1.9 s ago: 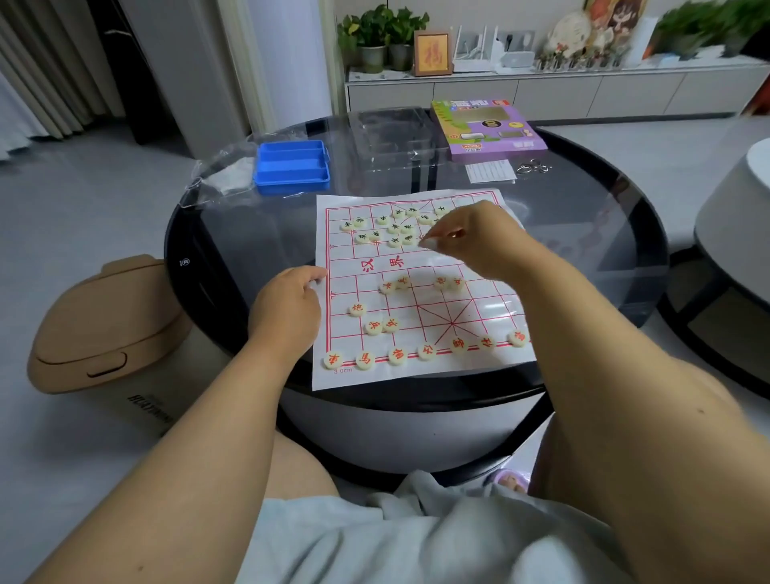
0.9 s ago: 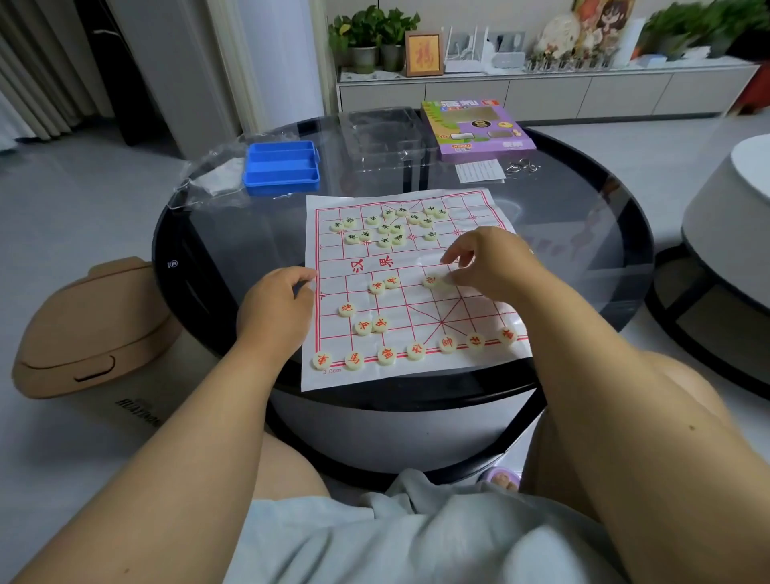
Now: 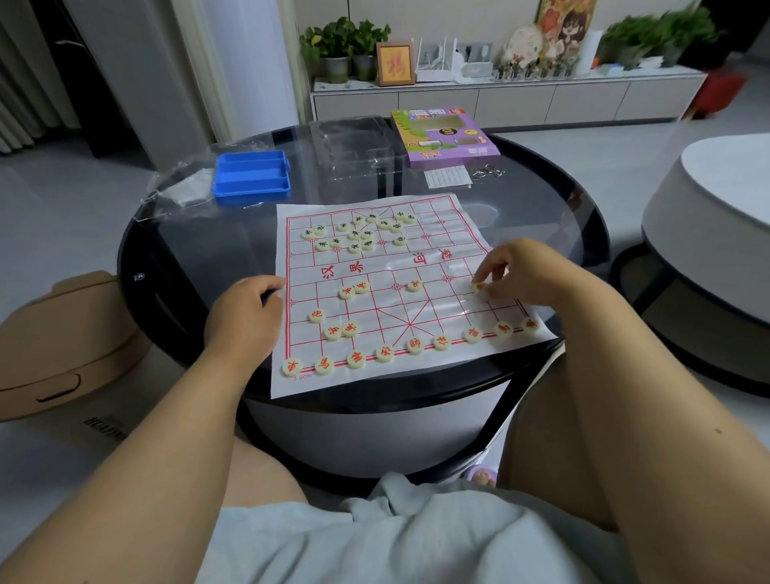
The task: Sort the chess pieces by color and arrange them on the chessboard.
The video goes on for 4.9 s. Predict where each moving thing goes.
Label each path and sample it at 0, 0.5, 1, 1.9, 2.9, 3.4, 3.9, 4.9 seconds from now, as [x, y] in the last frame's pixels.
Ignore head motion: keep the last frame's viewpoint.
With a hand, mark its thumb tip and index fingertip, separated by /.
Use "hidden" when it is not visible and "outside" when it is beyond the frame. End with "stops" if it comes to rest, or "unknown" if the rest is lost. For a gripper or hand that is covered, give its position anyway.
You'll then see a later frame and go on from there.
round red soldier piece: [414, 285] [414, 285] [397, 284] hidden hidden hidden [395, 286] [395, 286]
round red soldier piece: [345, 293] [345, 293] [345, 293] [313, 285] [292, 301] stops
round red soldier piece: [361, 288] [361, 288] [361, 288] hidden [342, 291] stops
round red soldier piece: [350, 329] [350, 329] [350, 329] [350, 329] [350, 329] [352, 328] [441, 262] [444, 272]
left hand: [281, 286]/[285, 280] [280, 287]/[283, 279] [281, 288]/[283, 278] [259, 287]/[267, 261] [281, 286]/[274, 266] stops
right hand: [480, 291]/[473, 284] [431, 279]/[431, 265] [391, 283]/[392, 272] [305, 284]/[304, 273] [343, 292]/[337, 281] [350, 333]/[341, 318] [435, 265]/[436, 259] [353, 306]/[351, 289]

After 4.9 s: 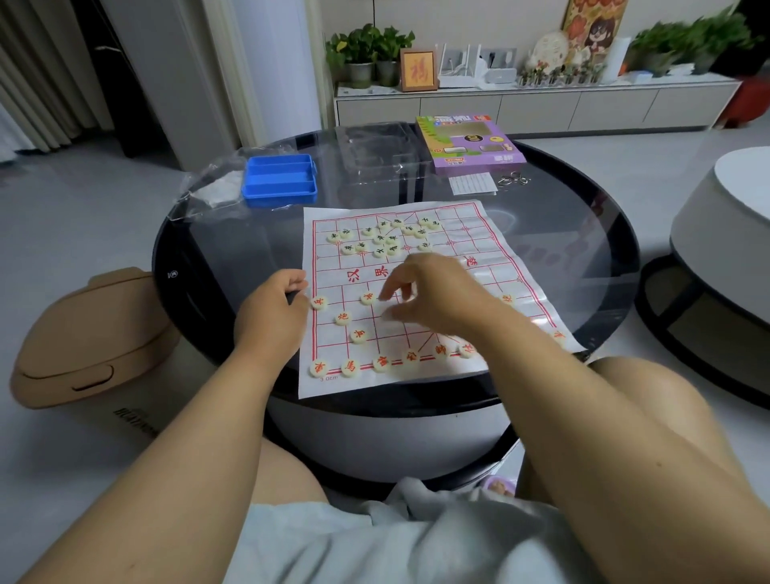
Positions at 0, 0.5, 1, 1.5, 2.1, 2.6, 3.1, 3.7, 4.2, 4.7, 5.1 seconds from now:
round red soldier piece: [359, 335] [385, 312] [518, 269] [518, 279] hidden hidden hidden hidden hidden hidden [518, 284]
left hand: [304, 285]/[301, 271] [303, 286]/[302, 272] [307, 289]/[303, 274] [307, 288]/[304, 273] [301, 265]/[296, 257] [312, 238]/[318, 235] [313, 239]/[319, 238] stops
right hand: [380, 310]/[378, 293] [372, 309]/[376, 297] [514, 274]/[513, 269] [515, 278]/[514, 271] [477, 239]/[485, 236] [431, 229]/[430, 224] [424, 209]/[421, 210] [409, 207]/[406, 208] [409, 199]/[412, 203] [422, 200]/[428, 207] [438, 200]/[439, 203]

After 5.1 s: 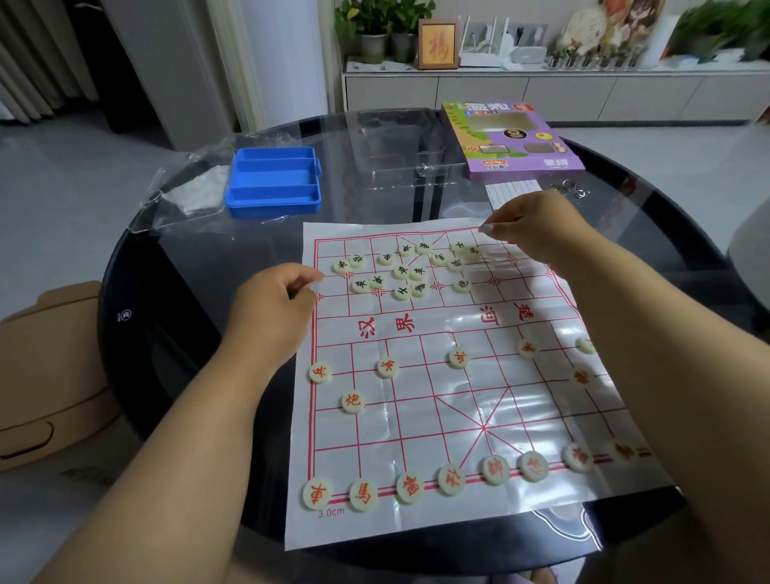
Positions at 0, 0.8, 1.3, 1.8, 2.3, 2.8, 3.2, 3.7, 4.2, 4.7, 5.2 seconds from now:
round black general piece: [455, 264] [454, 261] [422, 231] stops
round black advisor piece: [458, 248] [458, 248] [458, 248] [458, 248] [454, 225] [449, 224] [446, 230] stops
round black advisor piece: [402, 293] [402, 293] [402, 293] [402, 293] [402, 293] [402, 293] [402, 293] [402, 293] [402, 263] [393, 233] [392, 233]
right hand: [481, 223]/[481, 226] [452, 265]/[448, 256] [419, 230]/[417, 225] [461, 230]/[458, 223] [451, 229]/[457, 223] [450, 223]/[447, 213] [458, 205]/[458, 204] [427, 230]/[427, 222] [397, 256]/[392, 247] [389, 235]/[391, 228] [426, 223]/[424, 219]

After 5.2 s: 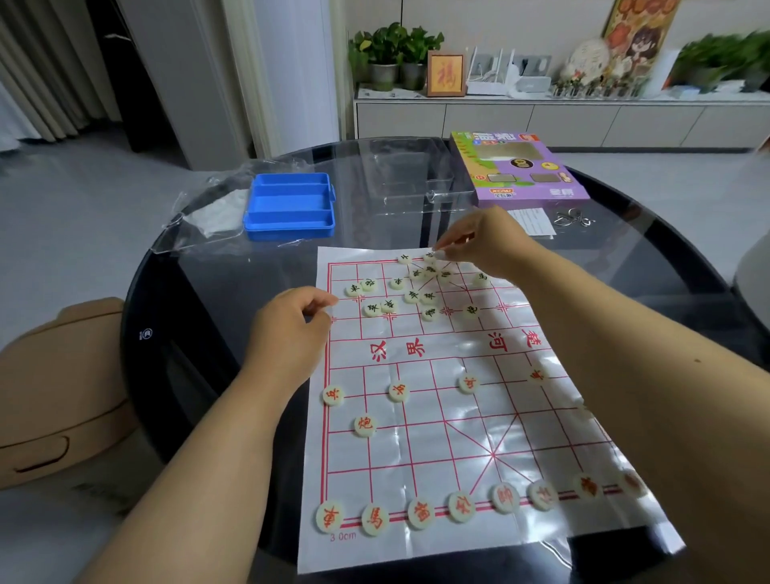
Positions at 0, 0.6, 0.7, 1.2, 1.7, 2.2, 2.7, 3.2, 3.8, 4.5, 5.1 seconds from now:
round black elephant piece: [430, 313] [430, 313] [430, 313] [430, 313] [429, 314] [477, 249] hidden hidden hidden hidden [476, 253]
round black elephant piece: [431, 270] [431, 270] [431, 270] [431, 270] [431, 270] [431, 270] [431, 270] [432, 267] [379, 259] stops
round black horse piece: [445, 275] [445, 275] [445, 275] [445, 275] [445, 275] [445, 275] [445, 275] hidden hidden [443, 274] [504, 248]
right hand: [436, 250]/[434, 245] [418, 262]/[415, 256] [417, 265]/[414, 258] [434, 262]/[430, 256] [429, 314]/[420, 302] [467, 248]/[470, 242] [458, 246]/[460, 232] [427, 270]/[431, 261] [380, 258]/[377, 252] [439, 273]/[439, 264] [505, 246]/[502, 241]

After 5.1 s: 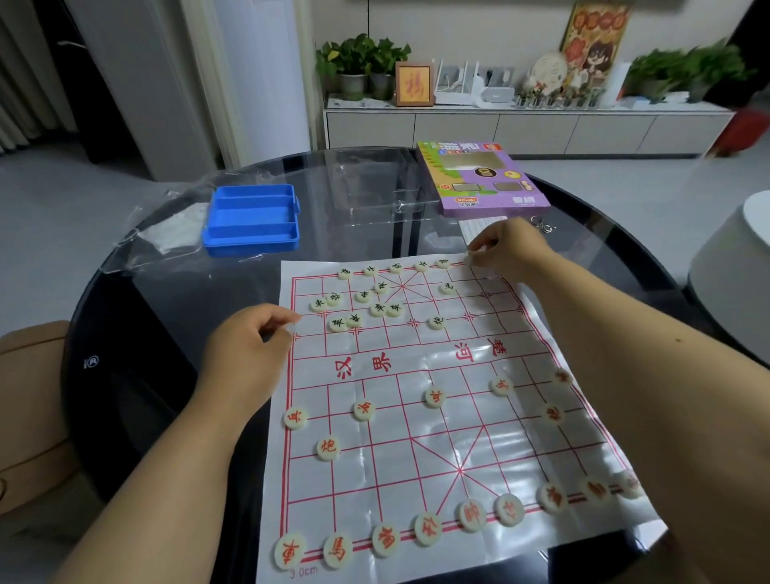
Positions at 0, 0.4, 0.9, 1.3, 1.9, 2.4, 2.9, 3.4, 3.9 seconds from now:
round black horse piece: [446, 288] [446, 288] [447, 288] [448, 288] [372, 259] [320, 272] stops
right hand: [470, 255]/[467, 250] [466, 258]/[467, 242] [447, 293]/[443, 281] [446, 292]/[445, 282] [369, 260]/[372, 254] [313, 274]/[317, 264] [371, 228]/[370, 223] [434, 239]/[433, 238] [416, 250]/[417, 246]

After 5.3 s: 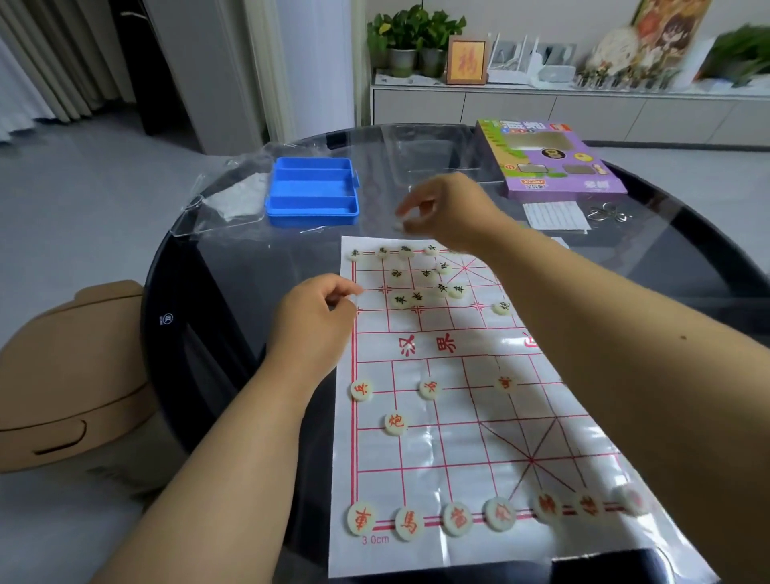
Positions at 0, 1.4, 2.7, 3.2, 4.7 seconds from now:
round black chariot piece: [427, 275] [427, 275] [498, 242] [563, 247] [560, 246]
round black cannon piece: [396, 275] [396, 275] [396, 275] [396, 275] [384, 291]
left hand: [351, 290]/[361, 285] [353, 288]/[360, 286] [354, 290]/[361, 288] [356, 290]/[363, 288] [343, 283]/[349, 272]
right hand: [397, 226]/[392, 213] [480, 273]/[470, 253] [490, 238]/[499, 237] [547, 245]/[553, 240] [383, 293]/[378, 281]

